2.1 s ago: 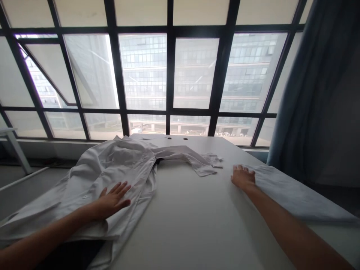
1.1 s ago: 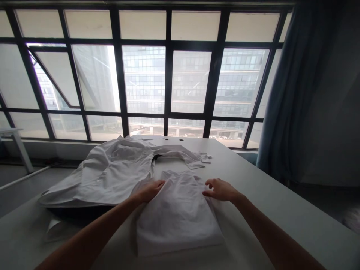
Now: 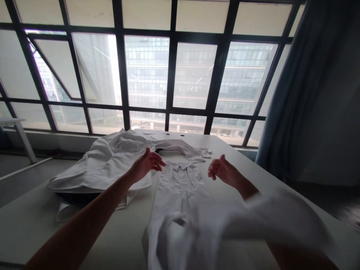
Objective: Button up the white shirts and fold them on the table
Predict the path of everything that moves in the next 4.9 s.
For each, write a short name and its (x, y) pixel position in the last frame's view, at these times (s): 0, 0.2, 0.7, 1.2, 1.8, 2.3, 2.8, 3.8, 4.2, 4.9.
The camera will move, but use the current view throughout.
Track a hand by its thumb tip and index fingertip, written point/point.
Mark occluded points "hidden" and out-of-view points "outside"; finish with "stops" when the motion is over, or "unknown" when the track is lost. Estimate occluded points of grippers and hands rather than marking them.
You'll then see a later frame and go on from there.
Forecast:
white button-up shirt: (181, 218) (184, 223) (184, 229) (189, 227) (193, 223) (183, 221) stops
left hand: (152, 150)/(163, 166) (177, 192)/(177, 189) (167, 200)/(164, 192) (179, 207)/(178, 206) (173, 182)/(170, 182) (107, 139)/(113, 148) (167, 183)/(168, 179) (181, 190)/(179, 193) stops
right hand: (210, 162)/(205, 176) (190, 189)/(191, 191) (192, 201)/(187, 197) (200, 199)/(204, 197) (223, 169)/(221, 166) (205, 198)/(198, 181) (184, 194)/(181, 190) (180, 188)/(181, 192) (183, 191)/(183, 194) (188, 186)/(189, 189)

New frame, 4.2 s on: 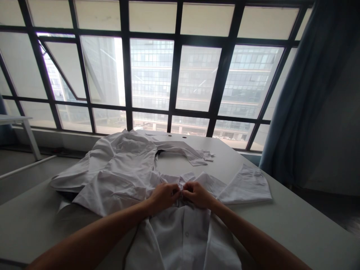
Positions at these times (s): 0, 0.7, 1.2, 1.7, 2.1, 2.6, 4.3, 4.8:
left hand: (179, 192)/(178, 195) (180, 191)/(179, 194) (178, 184)/(173, 187) (183, 198)/(180, 202) (182, 194)/(181, 199) (178, 211)/(173, 213) unknown
right hand: (183, 193)/(184, 196) (189, 188)/(190, 191) (185, 192)/(187, 198) (184, 193)/(188, 199) (185, 195)/(187, 198) (203, 197)/(200, 195) (182, 193)/(180, 195) (180, 194)/(177, 196)

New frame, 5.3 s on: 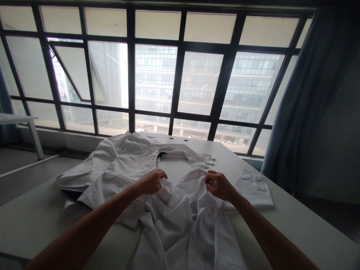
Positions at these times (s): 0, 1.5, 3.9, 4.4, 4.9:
white button-up shirt: (181, 225) (185, 225) (127, 176) (128, 149) (131, 158)
left hand: (158, 185)/(167, 180) (168, 177)/(164, 183) unknown
right hand: (208, 185)/(206, 186) (222, 184)/(221, 183) (200, 209)/(194, 202) (189, 139)/(191, 134) (194, 166)/(195, 161)

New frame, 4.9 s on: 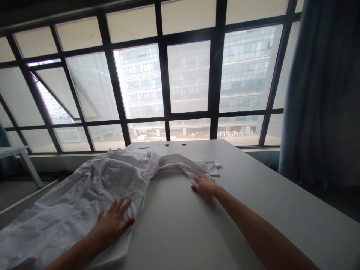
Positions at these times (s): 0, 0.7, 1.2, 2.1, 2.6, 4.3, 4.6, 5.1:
white button-up shirt: (96, 199) (88, 198) (49, 230) (49, 230) (45, 233) outside outside (166, 245)
left hand: (129, 219)/(129, 203) (113, 220)/(121, 203) (113, 220)/(121, 210) (167, 243)/(168, 224) (131, 218)/(131, 210) outside/(137, 256) (131, 261)/(135, 252) (124, 221)/(121, 221)
right hand: (193, 186)/(195, 177) (208, 182)/(211, 177) (217, 225)/(216, 217) (193, 235)/(189, 225) (193, 235)/(190, 230) (238, 224)/(230, 204) outside/(204, 260) unknown

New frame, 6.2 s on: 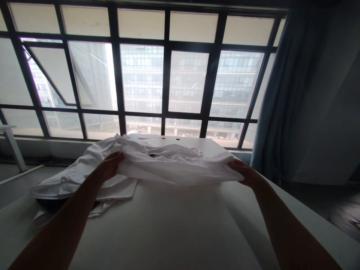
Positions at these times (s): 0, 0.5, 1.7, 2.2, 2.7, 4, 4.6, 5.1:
white button-up shirt: (177, 167) (180, 214) (180, 216) (172, 214) (171, 217) (177, 218) (173, 207) (175, 210)
right hand: (229, 161)/(221, 161) (217, 175)/(214, 175) (230, 175)/(232, 174) (219, 173)/(218, 173) (266, 167)/(276, 160) (210, 181)/(213, 182) (180, 192)/(172, 192) (177, 189)/(180, 191)

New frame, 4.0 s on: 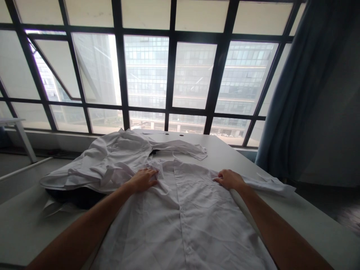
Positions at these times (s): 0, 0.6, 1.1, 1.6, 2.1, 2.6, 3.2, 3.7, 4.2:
white button-up shirt: (181, 214) (178, 203) (179, 206) (180, 209) (180, 211) (180, 212) (180, 215) stops
left hand: (157, 182)/(159, 172) (171, 180)/(174, 172) (177, 191)/(174, 192) (183, 189)/(176, 189) (183, 182)/(176, 188) (185, 183)/(178, 188) (184, 182)/(179, 190) (181, 182)/(178, 187) (182, 183)/(178, 187)
right hand: (215, 179)/(218, 180) (184, 189)/(176, 188) (181, 185)/(184, 188) (185, 190)/(189, 191) (180, 186)/(184, 188) stops

